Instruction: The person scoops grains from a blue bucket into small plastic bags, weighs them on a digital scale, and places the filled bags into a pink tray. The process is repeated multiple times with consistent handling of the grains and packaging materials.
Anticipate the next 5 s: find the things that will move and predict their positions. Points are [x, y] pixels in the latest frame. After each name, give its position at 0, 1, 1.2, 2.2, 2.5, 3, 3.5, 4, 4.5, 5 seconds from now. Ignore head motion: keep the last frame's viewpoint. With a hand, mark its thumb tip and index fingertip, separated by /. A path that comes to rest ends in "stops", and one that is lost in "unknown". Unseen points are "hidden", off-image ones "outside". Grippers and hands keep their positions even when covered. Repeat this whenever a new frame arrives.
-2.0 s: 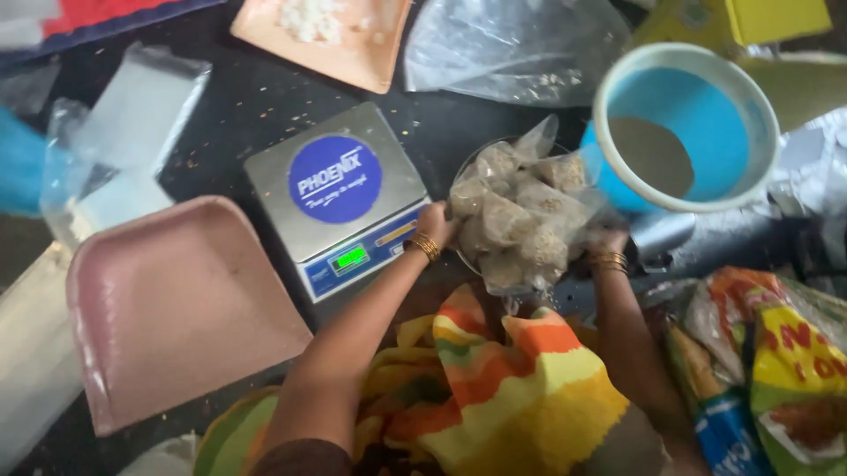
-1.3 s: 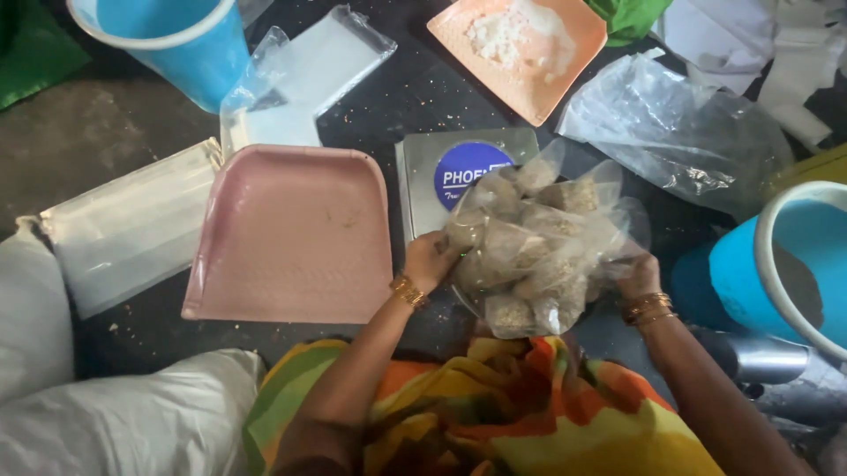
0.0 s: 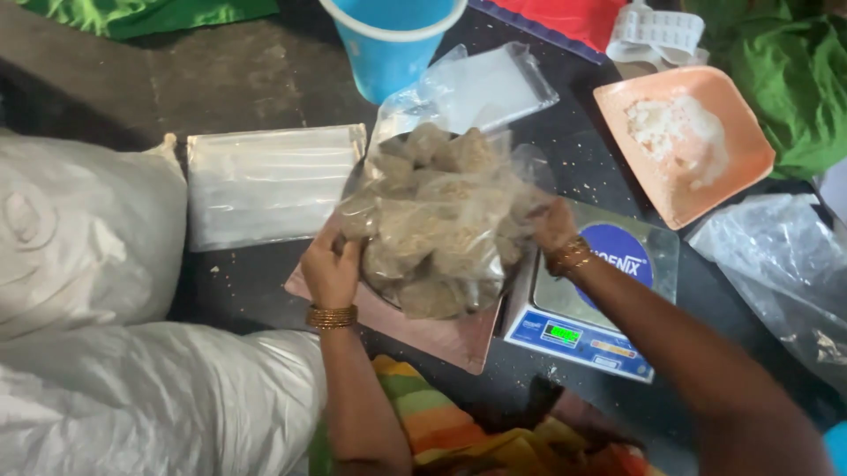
steel bowl of filled grain bags: [441, 222] [413, 260] stops
left hand: [353, 240]/[345, 234] [350, 252]/[343, 252] [351, 250]/[342, 252] [358, 242]/[343, 236] stops
right hand: [508, 229]/[520, 213] [477, 264]/[483, 258] [473, 262]/[477, 248] [464, 268]/[469, 254] [461, 272]/[467, 254] [453, 279]/[472, 253] stops

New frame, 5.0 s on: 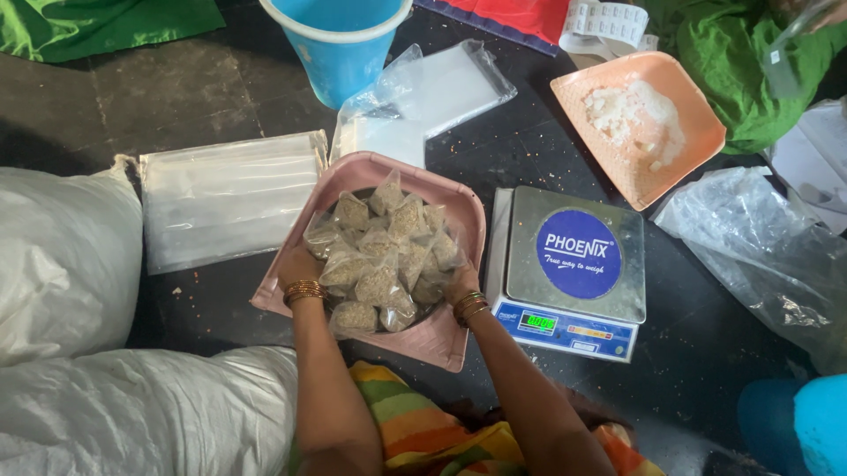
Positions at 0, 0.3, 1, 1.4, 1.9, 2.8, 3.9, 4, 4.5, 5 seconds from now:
steel bowl of filled grain bags: [381, 258] [381, 257] [383, 261] [406, 247] [560, 265] [602, 262] stops
small clear plastic bag: hidden hidden hidden hidden hidden hidden [436, 309] [436, 312] [426, 308] [427, 264]
left hand: [332, 245]/[307, 238] [330, 246]/[306, 241] [318, 252]/[309, 241] [325, 246]/[316, 243] [477, 254]/[469, 251] [470, 253]/[473, 249] [417, 243]/[423, 239] [416, 246]/[422, 241] [431, 264]/[430, 255] [431, 255]/[419, 247]
right hand: [429, 278]/[450, 250] [429, 282]/[453, 253] [436, 275]/[454, 260] [475, 265]/[481, 242] [621, 290]/[623, 279] [778, 280]/[773, 254] [477, 305]/[466, 287] [467, 319]/[458, 291] [447, 304]/[443, 293] [433, 286]/[428, 275]

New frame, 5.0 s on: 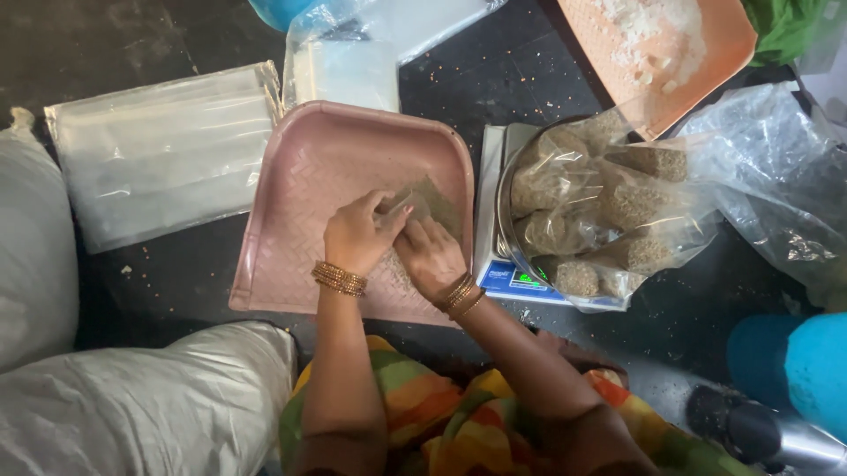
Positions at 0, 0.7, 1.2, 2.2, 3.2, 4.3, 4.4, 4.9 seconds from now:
small clear plastic bag: [397, 218] [374, 213] [382, 208] [398, 209] [370, 199] [401, 204] [401, 202] [370, 194]
left hand: [401, 209]/[387, 199] [355, 203]/[359, 198] [365, 208]/[370, 196] [386, 209]/[388, 189] [362, 199]/[360, 181] [392, 203]/[392, 187] [393, 204]/[392, 189] [363, 198]/[361, 175]
right hand: [405, 242]/[398, 230] [396, 266]/[411, 222] [406, 212]/[406, 197] [422, 196]/[425, 170] [386, 215]/[390, 179] [436, 153]/[429, 145] [440, 146]/[422, 147] [430, 232]/[451, 200]

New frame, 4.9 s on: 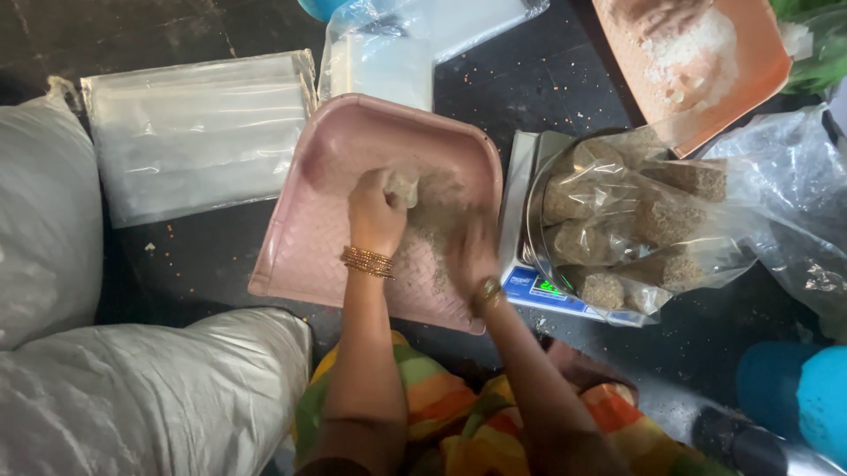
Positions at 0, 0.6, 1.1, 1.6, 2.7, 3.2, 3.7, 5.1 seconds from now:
small clear plastic bag: [401, 189] [389, 186] [386, 185] [388, 187] [425, 197] [392, 184] [380, 182] [406, 185]
left hand: [394, 192]/[393, 169] [383, 193]/[379, 165] [378, 194]/[379, 162] [381, 193]/[379, 169] [414, 198]/[414, 174] [388, 190]/[381, 159] [374, 202]/[360, 159] [403, 199]/[396, 167]
right hand: [453, 232]/[476, 201] [406, 214]/[431, 175] [396, 203]/[394, 159] [401, 229]/[400, 217] [449, 140]/[437, 163] [461, 264]/[474, 231] [448, 306]/[449, 319] [437, 304]/[425, 293]

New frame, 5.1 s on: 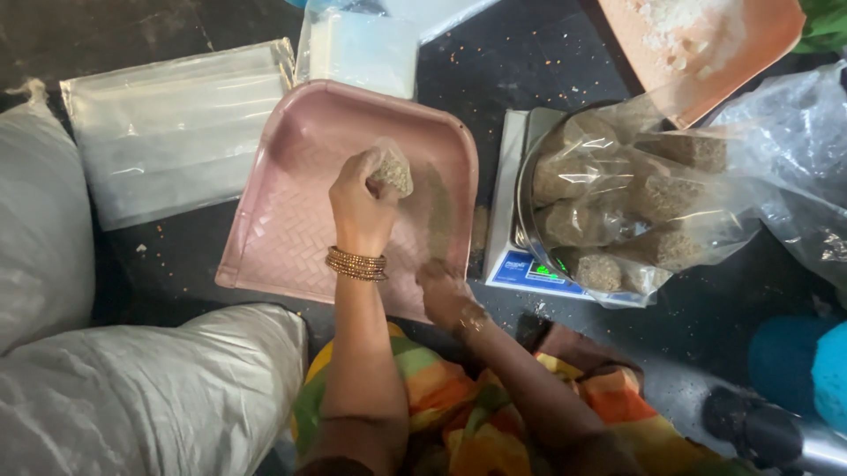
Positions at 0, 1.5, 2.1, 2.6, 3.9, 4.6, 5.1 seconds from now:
small clear plastic bag: [389, 169] [385, 169] [376, 168] [380, 169] [396, 181] [420, 187] [421, 189]
left hand: [386, 184]/[378, 150] [381, 186]/[375, 146] [372, 183]/[365, 145] [378, 184]/[372, 146] [391, 186]/[386, 158] [407, 189]/[407, 161] [413, 194]/[415, 163]
right hand: [433, 290]/[421, 279] [426, 259]/[411, 229] [377, 275]/[371, 260] [438, 244]/[433, 223] [432, 188]/[428, 196] [447, 143]/[422, 155] [591, 284]/[589, 285]

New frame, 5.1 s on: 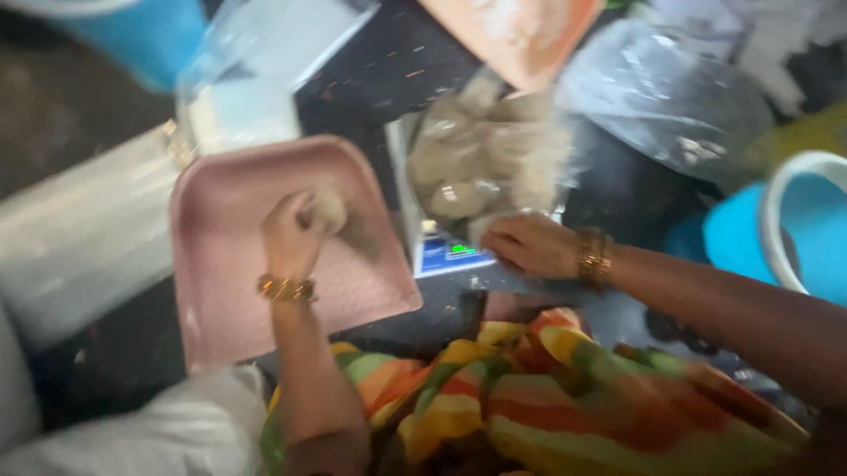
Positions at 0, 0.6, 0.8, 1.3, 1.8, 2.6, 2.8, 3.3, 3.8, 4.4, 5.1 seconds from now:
small clear plastic bag: [326, 212] [386, 267] [441, 293] [560, 342] [660, 318] [749, 297] [739, 288] [716, 278] [660, 335] [584, 313] [577, 314]
blue bucket of grain with white rim: [781, 235] [832, 244] [827, 248] [719, 294] stops
left hand: [319, 219]/[312, 191] [369, 273]/[376, 244] [425, 295]/[429, 269] [551, 345]/[556, 319] [646, 325]/[655, 287] [768, 262]/[777, 237] [765, 256]/[768, 229] [733, 247]/[747, 209] [652, 366]/[646, 298] [601, 342]/[580, 305] [588, 342]/[568, 307]
right hand: [490, 241]/[493, 244] [727, 268]/[751, 248] [731, 269]/[732, 257] [633, 310]/[627, 271] [640, 295]/[639, 288] [805, 263]/[791, 244] [789, 250]/[784, 241] [769, 283]/[757, 260] [743, 347]/[725, 336] [619, 311]/[610, 309] [652, 267]/[657, 273]

